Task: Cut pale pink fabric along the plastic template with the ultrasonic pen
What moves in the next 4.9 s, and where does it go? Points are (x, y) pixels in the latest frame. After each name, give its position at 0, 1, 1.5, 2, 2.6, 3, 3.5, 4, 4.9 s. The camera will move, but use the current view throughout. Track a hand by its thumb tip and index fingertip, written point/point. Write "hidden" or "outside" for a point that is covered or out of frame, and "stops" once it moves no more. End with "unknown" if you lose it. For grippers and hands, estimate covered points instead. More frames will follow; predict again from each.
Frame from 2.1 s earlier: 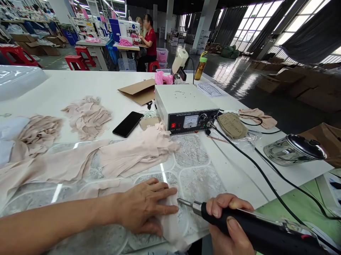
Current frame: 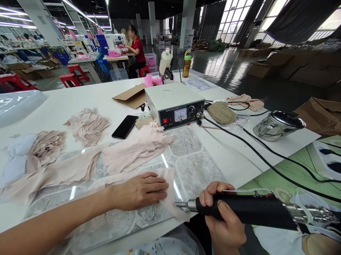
black ultrasonic pen with metal tip: (250, 210) (248, 197) (254, 215) (260, 215) (231, 181) (231, 180) (230, 179) (234, 186) (254, 204)
pale pink fabric piece: (155, 186) (155, 181) (155, 178) (155, 177) (152, 176) stops
left hand: (159, 201)/(168, 198) (158, 194)/(166, 189) (160, 199)/(167, 191) (161, 202)/(170, 192) (162, 206)/(170, 195) (163, 205)/(172, 194) (162, 207)/(170, 194) (160, 209)/(169, 195) (160, 213)/(170, 199)
right hand: (222, 199)/(220, 193) (223, 190)/(221, 182) (228, 203)/(227, 198) (232, 197)/(231, 192) (199, 167)/(204, 163) (200, 166)/(205, 162) (201, 166)/(205, 161) (207, 174)/(209, 172) (222, 191)/(222, 187)

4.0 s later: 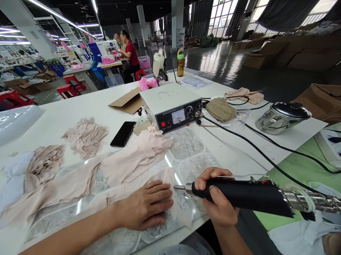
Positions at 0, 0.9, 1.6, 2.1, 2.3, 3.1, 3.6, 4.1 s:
black ultrasonic pen with metal tip: (242, 194) (267, 216) (279, 241) (264, 230) (267, 232) (271, 243) (263, 232) (256, 226)
left hand: (166, 222)/(174, 205) (165, 226)/(175, 209) (167, 232)/(179, 212) (167, 235)/(179, 212) (166, 233)/(179, 213) (165, 229)/(180, 212) stops
right hand: (212, 182)/(213, 179) (230, 202)/(229, 196) (238, 222)/(238, 216) (225, 211)/(225, 208) (228, 215)/(228, 212) (227, 221)/(226, 217) (225, 213)/(223, 208) (217, 208)/(219, 206)

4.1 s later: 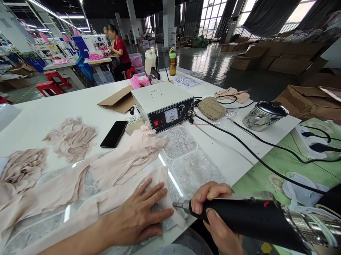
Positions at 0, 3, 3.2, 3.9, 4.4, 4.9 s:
pale pink fabric piece: (147, 186) outside outside outside outside (48, 254)
left hand: (159, 230)/(174, 212) outside outside outside outside outside
right hand: (210, 203)/(212, 201) (95, 237)/(110, 233) (99, 204)/(103, 208) (92, 212)/(88, 220) (97, 231)/(78, 244) (105, 208)/(103, 209)

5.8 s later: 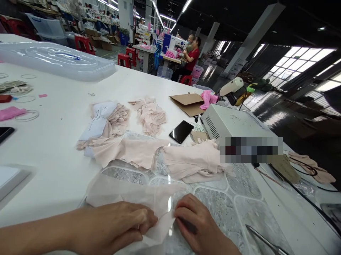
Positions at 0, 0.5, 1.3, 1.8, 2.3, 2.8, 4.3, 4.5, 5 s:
pale pink fabric piece: (153, 205) (155, 212) (157, 220) (164, 221) (169, 211) (175, 216) (199, 210) (199, 209) (206, 215)
left hand: (141, 233)/(141, 242) (146, 235)/(138, 241) (156, 185)/(155, 186) (165, 183)/(161, 180) (162, 182)/(161, 182) (161, 216)/(160, 216) (210, 219)/(195, 217) (204, 221)/(191, 214) (207, 213)/(203, 217)
right hand: (179, 219)/(173, 221) (201, 219)/(195, 224) (198, 214)/(190, 210) (178, 189)/(168, 171) (190, 184)/(182, 180) (210, 201)/(205, 202) (237, 209)/(228, 198) (233, 202)/(225, 200) (241, 222)/(229, 211)

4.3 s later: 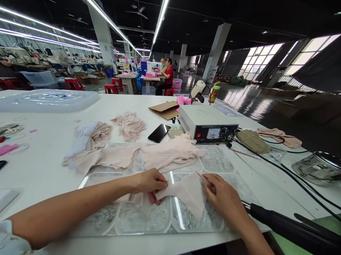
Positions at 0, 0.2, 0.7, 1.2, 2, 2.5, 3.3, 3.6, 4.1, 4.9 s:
pale pink fabric piece: (170, 191) (172, 191) (176, 194) (177, 190) (165, 185) (172, 192) (180, 193) (180, 181) (164, 194) (174, 195)
left hand: (172, 192)/(165, 197) (171, 196)/(162, 196) (173, 190)/(172, 194) (172, 199)/(169, 198) (198, 208)/(186, 200) (168, 196)/(168, 190) (183, 196)/(189, 186) (176, 178)/(179, 184) (158, 201)/(160, 208) (173, 207)/(169, 206)
right hand: (205, 183)/(200, 177) (205, 180)/(198, 180) (209, 193)/(200, 187) (195, 171)/(195, 169) (190, 217)/(182, 198) (199, 189)/(191, 179) (193, 192)/(188, 190) (212, 189)/(206, 190) (208, 208)/(199, 207) (230, 223)/(216, 217)

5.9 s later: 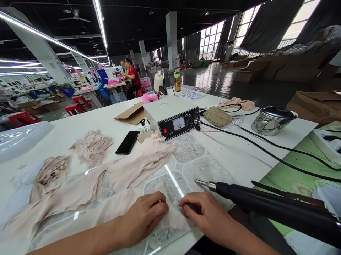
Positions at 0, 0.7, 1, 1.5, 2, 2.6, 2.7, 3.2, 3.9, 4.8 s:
pale pink fabric piece: (131, 204) (127, 203) (118, 209) (117, 212) (115, 213) (116, 212) (116, 213) (117, 213) (124, 210) (125, 210)
left hand: (164, 209)/(167, 214) (160, 218)/(166, 219) (163, 215)/(164, 218) (161, 216)/(161, 223) (159, 218)/(160, 227) (156, 218)/(158, 227) (157, 219)/(159, 227) (162, 219)/(164, 226) (171, 221)/(176, 221) (169, 223)/(175, 225)
right hand: (184, 208)/(178, 214) (173, 214)/(172, 218) (167, 216)/(166, 221) (167, 217)/(167, 221) (170, 219)/(172, 222) (173, 222)/(175, 224) (173, 222)/(175, 225) (173, 233)/(171, 221) (186, 233)/(184, 233) (179, 222)/(179, 229)

